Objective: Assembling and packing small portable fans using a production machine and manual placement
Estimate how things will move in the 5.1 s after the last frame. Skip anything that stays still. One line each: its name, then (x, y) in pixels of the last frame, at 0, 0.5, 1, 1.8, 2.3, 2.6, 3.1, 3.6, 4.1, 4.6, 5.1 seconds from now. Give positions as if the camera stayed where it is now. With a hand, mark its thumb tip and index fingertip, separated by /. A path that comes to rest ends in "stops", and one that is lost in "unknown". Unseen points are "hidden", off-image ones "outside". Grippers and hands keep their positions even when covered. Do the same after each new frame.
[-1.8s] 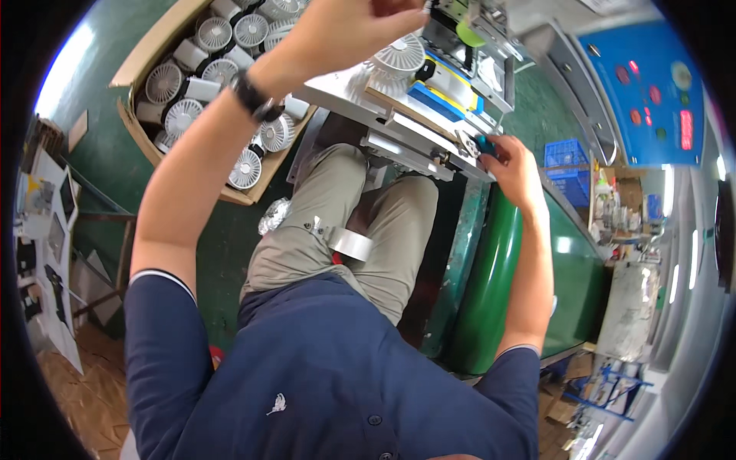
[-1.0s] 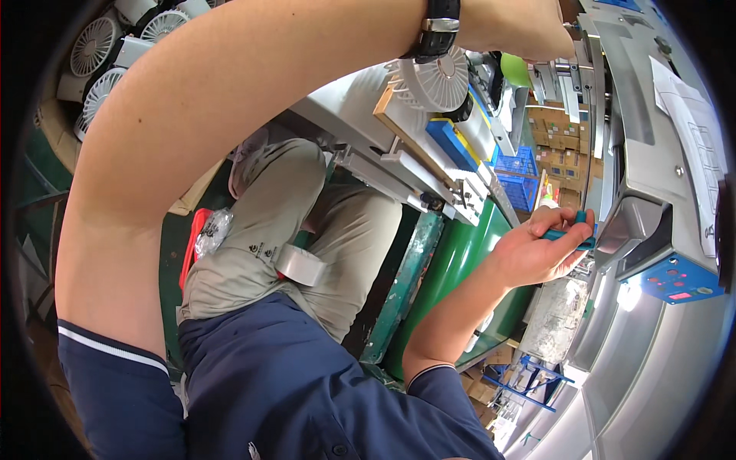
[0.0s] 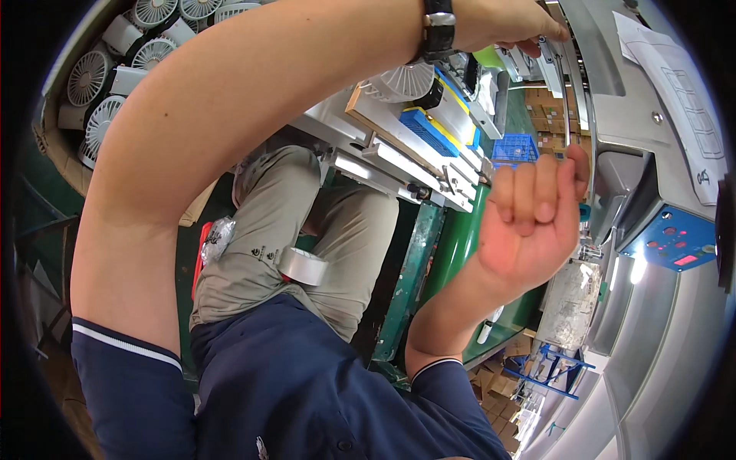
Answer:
teal T-handle hex key: (574, 178) (568, 168) (573, 199) (567, 164) (554, 184) (545, 192) (542, 170) (549, 168) (552, 165) (567, 170) (503, 229)
left hand: (545, 46)/(536, 59) (551, 47)/(544, 58) (551, 32)/(538, 41) (552, 34)/(540, 41) (544, 32)/(536, 38) (550, 34)/(542, 39) (550, 35)/(543, 41) (548, 36)/(544, 42) (537, 32)/(535, 38) (553, 40)/(549, 45) (233, 165)/(231, 157)
right hand: (573, 169)/(580, 142) (540, 146)/(543, 118) (568, 184)/(564, 184) (562, 147)/(554, 162) (543, 167)/(549, 144) (535, 181)/(555, 162) (534, 163)/(558, 142) (536, 163)/(561, 138) (536, 163)/(558, 137) (548, 160)/(557, 124) (486, 219)/(517, 201)

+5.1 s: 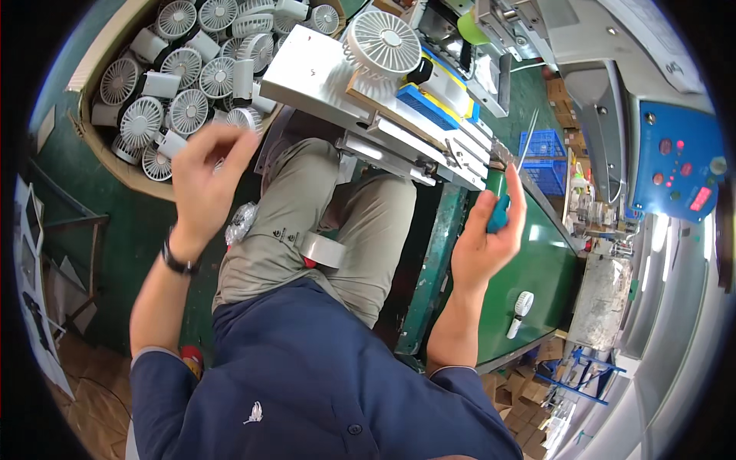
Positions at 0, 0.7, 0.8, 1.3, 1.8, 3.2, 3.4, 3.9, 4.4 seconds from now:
teal T-handle hex key: (507, 193) (474, 156) stops
roll of clear tape: (323, 250) (323, 250) (323, 250) (328, 244) (322, 238) (510, 130) (505, 132) stops
crumpled wad of clear tape: (241, 223) (242, 212) (240, 208) (272, 234) (280, 225) (421, 30) stops
left hand: (252, 144)/(250, 138) (250, 221)/(246, 212) (251, 219)/(244, 209) (288, 234)/(268, 193) (272, 222)/(280, 178) (427, 54)/(411, 17) stops
right hand: (488, 183)/(518, 164) (472, 178)/(484, 161) (436, 212)/(448, 189) (341, 262)/(344, 229) (325, 264)/(338, 229) (513, 138)/(510, 130) (510, 138)/(507, 128) (506, 142)/(506, 130) (504, 141)/(505, 130)

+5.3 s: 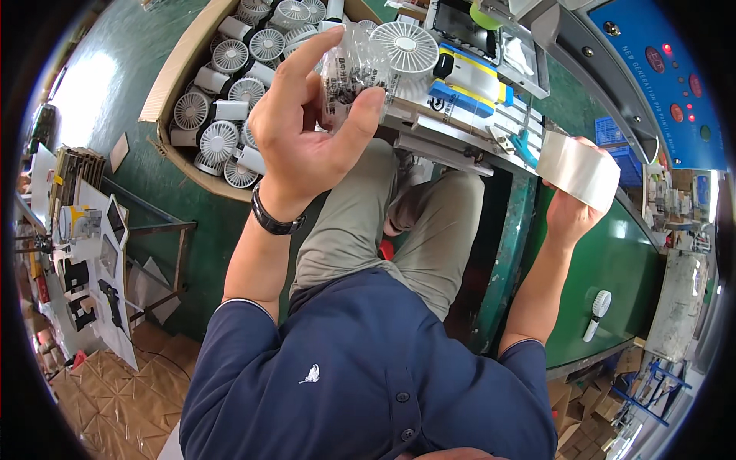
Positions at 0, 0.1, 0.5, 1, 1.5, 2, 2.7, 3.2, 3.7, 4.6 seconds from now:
roll of clear tape: (578, 170) (578, 174) (574, 170) (576, 168) (576, 169) (558, 110) (552, 117) (556, 118) (553, 116) (570, 111)
crumpled wad of clear tape: (354, 76) (348, 80) (344, 82) (363, 74) (361, 74) (413, 27) (428, 27) (429, 28) (429, 29) (421, 20)
left hand: (371, 95)/(342, 42) (366, 97)/(333, 45) (361, 100)/(331, 47) (379, 94)/(350, 42) (385, 94)/(359, 38) (431, 42)/(419, 10) (433, 39)/(418, 18) (432, 37)/(419, 15) (435, 41)/(422, 15) (424, 37)/(425, 6)
right hand: (579, 169)/(594, 146) (577, 174)/(593, 151) (572, 171)/(591, 147) (577, 169)/(592, 148) (576, 166)/(595, 147) (562, 118)/(566, 108) (548, 125)/(553, 115) (550, 128)/(553, 121) (547, 121)/(553, 116) (565, 116)/(567, 109)

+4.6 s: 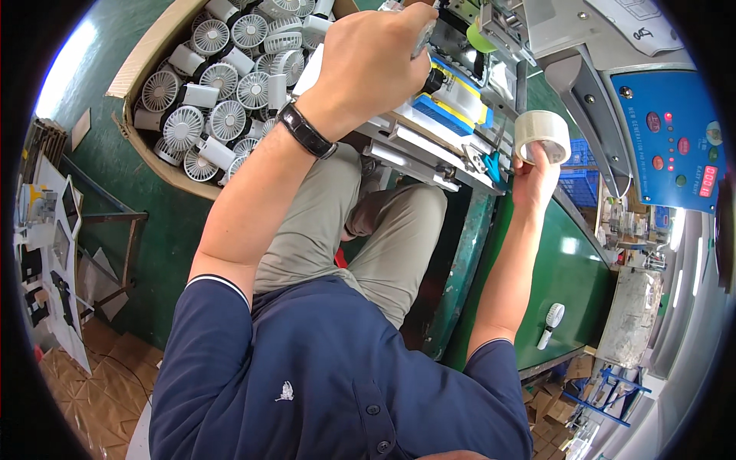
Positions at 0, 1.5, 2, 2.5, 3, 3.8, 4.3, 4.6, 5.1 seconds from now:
roll of clear tape: (542, 137) (527, 136) (530, 140) (491, 234) (543, 227) (547, 281) (386, 246) (377, 243) (349, 245)
crumpled wad of clear tape: (422, 32) (429, 39) (420, 41) (223, 200) (152, 197) (237, 254) (294, 212) (304, 215) (284, 210)
left hand: (421, 49)/(430, 19) (424, 46)/(430, 25) (420, 54)/(427, 23) (242, 203)/(204, 161) (179, 147)/(132, 95) (260, 195)/(201, 128) (295, 216)/(299, 194) (307, 230)/(304, 207) (289, 220)/(275, 209)
right hand: (536, 141)/(539, 135) (522, 141)/(526, 136) (529, 148)/(535, 140) (492, 235)/(507, 204) (537, 221)/(564, 192) (535, 264)/(559, 240) (399, 252)/(407, 235) (394, 252)/(401, 237) (364, 257)/(374, 240)

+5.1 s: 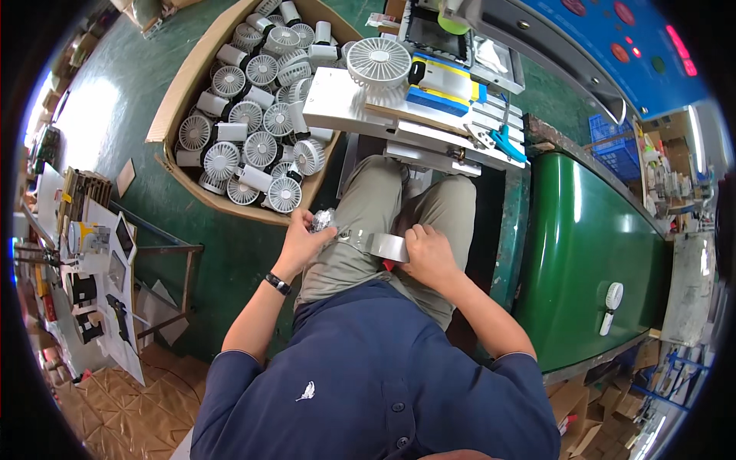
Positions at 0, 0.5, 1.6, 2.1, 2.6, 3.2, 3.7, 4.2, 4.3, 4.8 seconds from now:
teal T-handle hex key: (504, 133) (504, 134) (465, 74) (430, 50) (452, 19) (464, 85) hidden hidden hidden hidden
left hand: (329, 230)/(316, 222) (327, 201)/(319, 178) (478, 11)/(494, 17) (472, 8)/(495, 15) outside outside outside outside outside outside
right hand: (405, 257)/(412, 239) (516, 171)/(518, 144) (470, 96)/(497, 71) (441, 75)/(466, 44) (460, 53)/(444, 47) (475, 106)/(495, 89) (577, 78)/(573, 79) (590, 78)/(588, 83) (592, 82)/(590, 86) (581, 70)/(582, 76)

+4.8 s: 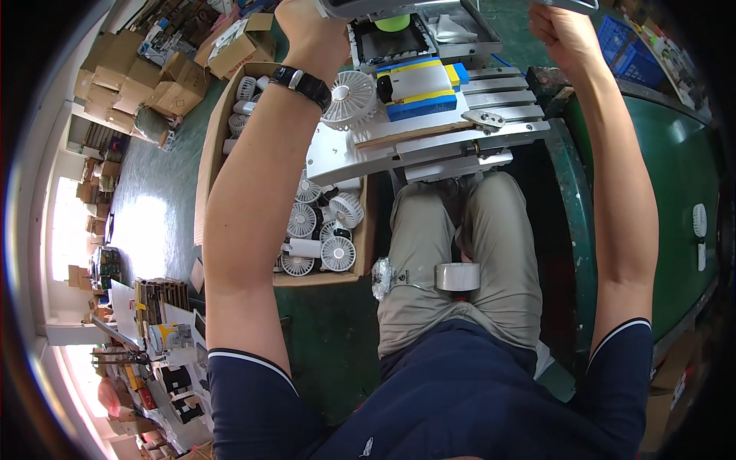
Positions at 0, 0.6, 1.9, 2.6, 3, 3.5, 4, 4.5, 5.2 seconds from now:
teal T-handle hex key: hidden hidden (506, 38) (486, 20) (438, 16) (554, 101) (524, 119) stops
roll of clear tape: (458, 276) (458, 276) (458, 276) (458, 276) (458, 276) (458, 276) (458, 276) (471, 257) (533, 51)
crumpled wad of clear tape: (382, 278) (382, 278) (382, 278) (382, 278) (382, 278) (382, 278) (380, 275) (346, 248) (332, 79)
left hand: outside outside (355, 52)/(365, 55) (365, 211)/(370, 211) (362, 230)/(367, 230) (369, 264)/(365, 258) (389, 281)/(380, 276) (368, 259)/(340, 244) (354, 84)/(322, 75)
right hand: outside outside (484, 45)/(476, 23) (473, 33)/(463, 7) (411, 24)/(390, 2) (529, 103)/(536, 62) (527, 121)/(525, 94) (494, 271)/(483, 239) (548, 62)/(535, 42)

